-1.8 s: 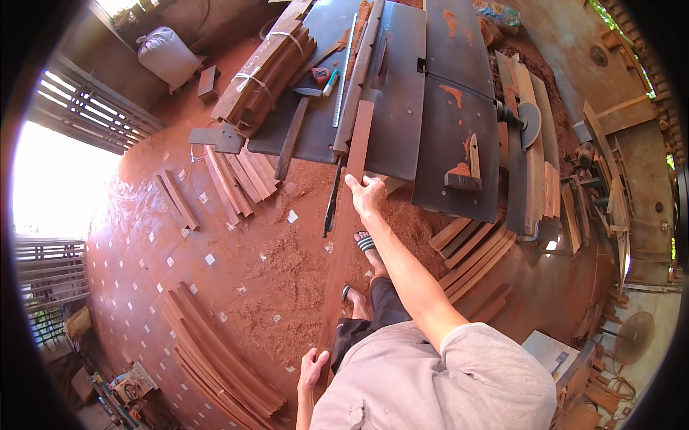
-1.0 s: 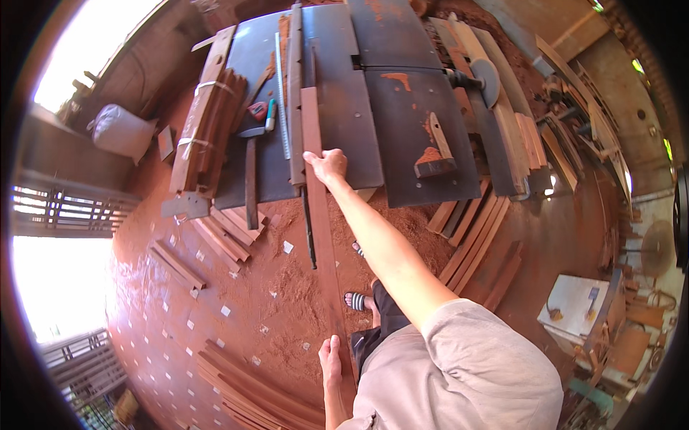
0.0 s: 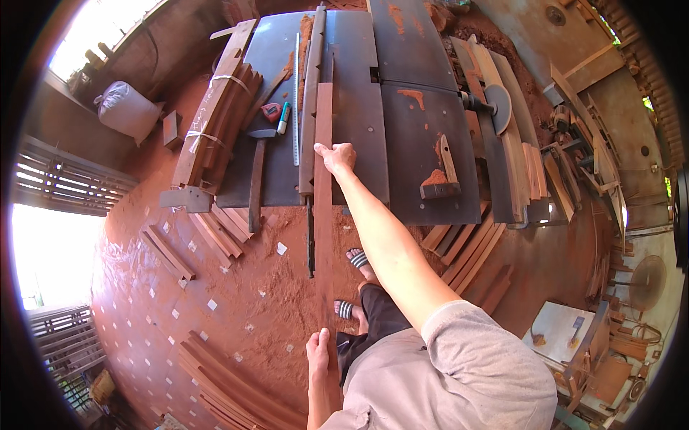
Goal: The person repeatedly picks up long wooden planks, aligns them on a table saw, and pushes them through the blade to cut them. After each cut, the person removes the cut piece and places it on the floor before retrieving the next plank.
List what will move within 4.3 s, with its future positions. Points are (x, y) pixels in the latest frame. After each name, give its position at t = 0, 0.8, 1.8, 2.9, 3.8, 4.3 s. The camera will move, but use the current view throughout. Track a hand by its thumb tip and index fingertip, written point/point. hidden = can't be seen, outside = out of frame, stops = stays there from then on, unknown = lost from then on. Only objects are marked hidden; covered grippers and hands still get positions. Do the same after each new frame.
long reddish wooden plank: (323, 215) (324, 209) (324, 200) (325, 191) (325, 182) (327, 181)
left hand: (325, 330)/(329, 342) (325, 323)/(327, 337) (325, 317)/(330, 326) (326, 309)/(330, 318) (326, 300)/(331, 309) (324, 309)/(325, 312)
right hand: (318, 142)/(331, 156) (317, 141)/(333, 148) (318, 133)/(333, 146) (318, 128)/(337, 129) (318, 121)/(337, 123) (321, 118)/(339, 119)

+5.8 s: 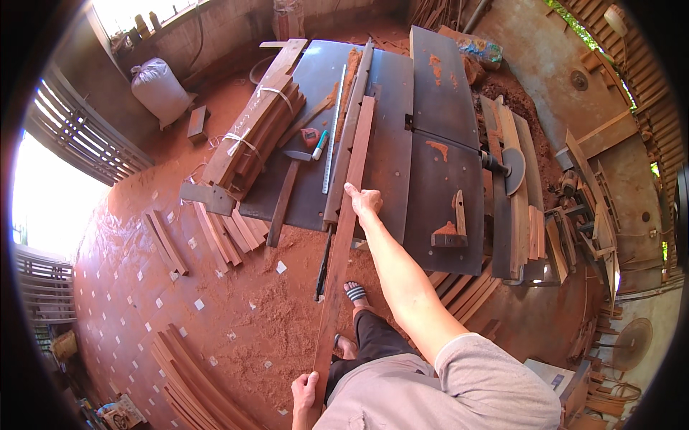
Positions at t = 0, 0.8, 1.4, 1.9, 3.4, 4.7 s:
long reddish wooden plank: (343, 234) (344, 233) (348, 225) (348, 217) (350, 204) (346, 214)
left hand: (316, 374)/(314, 381) (317, 367)/(315, 374) (318, 361)/(317, 369) (319, 358)/(318, 366) (322, 343)/(320, 351) (321, 362)/(318, 370)
right hand: (347, 186)/(358, 196) (347, 179)/(361, 187) (349, 173)/(364, 179) (350, 170)/(359, 184) (353, 156)/(363, 169) (346, 193)/(355, 208)

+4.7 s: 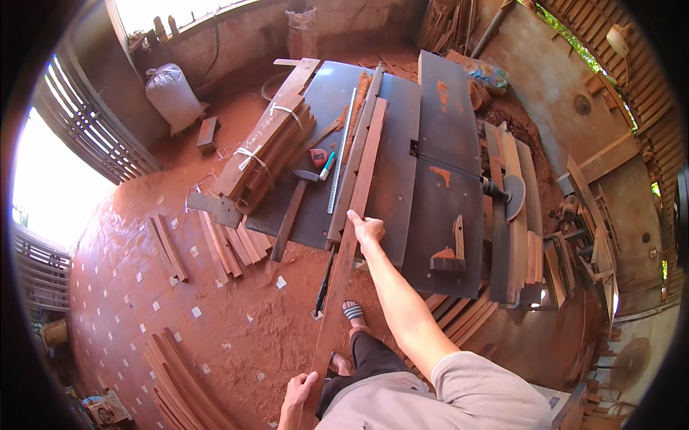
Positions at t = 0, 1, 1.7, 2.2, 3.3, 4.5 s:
long reddish wooden plank: (350, 231) (356, 221) (355, 217) (356, 214) (361, 199) (358, 206)
left hand: (316, 372)/(313, 380) (319, 361)/(317, 368) (323, 355)/(321, 363) (325, 349)/(323, 357) (327, 336)/(324, 345) (325, 357)/(322, 364)
right hand: (351, 211)/(359, 225) (356, 200)/(365, 213) (356, 192)/(364, 205) (357, 188)/(367, 198) (360, 176)/(370, 188) (357, 192)/(370, 200)

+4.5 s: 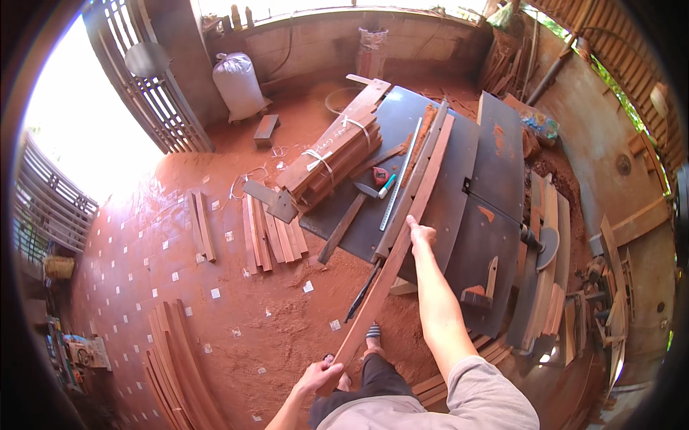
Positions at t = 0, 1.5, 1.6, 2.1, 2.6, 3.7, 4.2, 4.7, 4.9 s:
long reddish wooden plank: (407, 231) (408, 231) (406, 232) (406, 230) (409, 226) (414, 215) (415, 211) (417, 206) (418, 204)
left hand: (341, 367)/(334, 373) (337, 362)/(338, 359) (338, 362)/(338, 358) (341, 358)/(341, 355) (344, 354)/(343, 350) (351, 343)/(349, 341) (353, 338)/(352, 337) (355, 333)/(347, 332) (357, 330)/(350, 329)
right hand: (407, 218)/(417, 228) (403, 227)/(407, 240) (402, 227)/(407, 241) (404, 223)/(412, 233) (405, 220)/(412, 231) (410, 211)/(420, 221) (411, 206)/(418, 217) (414, 202)/(421, 213) (415, 200)/(424, 211)

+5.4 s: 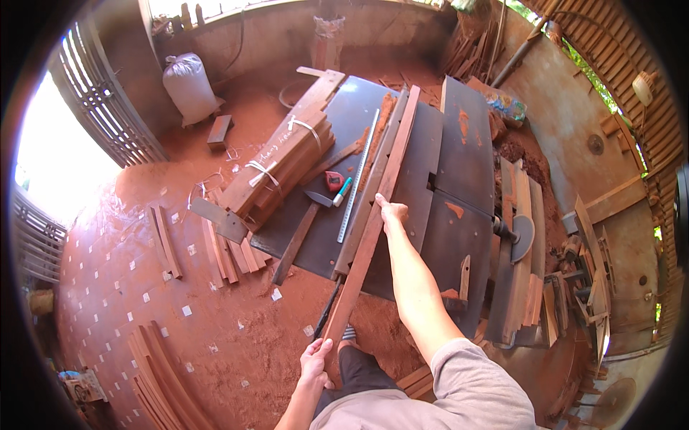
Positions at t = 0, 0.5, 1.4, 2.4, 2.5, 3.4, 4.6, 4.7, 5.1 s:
long reddish wooden plank: (381, 202) (374, 220) (381, 204) (382, 205) (382, 204) (380, 195) (395, 194) (378, 190) (387, 193)
left hand: (330, 341)/(323, 338) (320, 358)/(325, 373) (322, 347)/(325, 363) (328, 338)/(332, 353) (330, 337)/(332, 352) (333, 326)/(336, 342) (346, 310)/(348, 327) (335, 312)/(338, 327) (342, 310)/(345, 326)
right hand: (377, 198)/(389, 208) (357, 242)/(367, 253) (361, 230)/(370, 247) (366, 221)/(374, 235) (366, 220)/(375, 234) (366, 211)/(377, 223) (376, 228)/(381, 243) (355, 235)/(361, 252) (365, 232)/(373, 251)

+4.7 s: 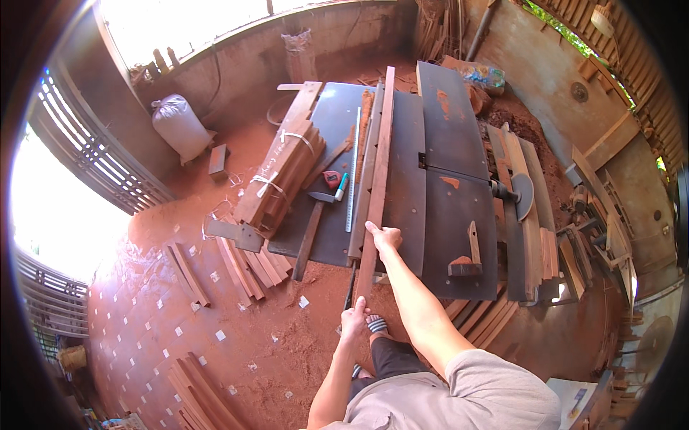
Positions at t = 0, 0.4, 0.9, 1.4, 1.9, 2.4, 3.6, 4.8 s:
long reddish wooden plank: (380, 178) (389, 179) (389, 174) (390, 170) (390, 164) (391, 160) (394, 160) (393, 152)
left hand: (361, 297)/(367, 311) (367, 293)/(373, 309) (369, 288)/(374, 303) (369, 282)/(374, 297) (368, 277)/(372, 291) (369, 271)/(373, 285) (373, 273)/(364, 246) (367, 260)/(376, 229)
right hand: (368, 224)/(377, 239) (377, 219)/(387, 235) (377, 215)/(387, 229) (378, 209)/(387, 224) (375, 205)/(385, 217) (378, 200)/(388, 214) (382, 223)/(396, 207) (378, 261)/(384, 227)

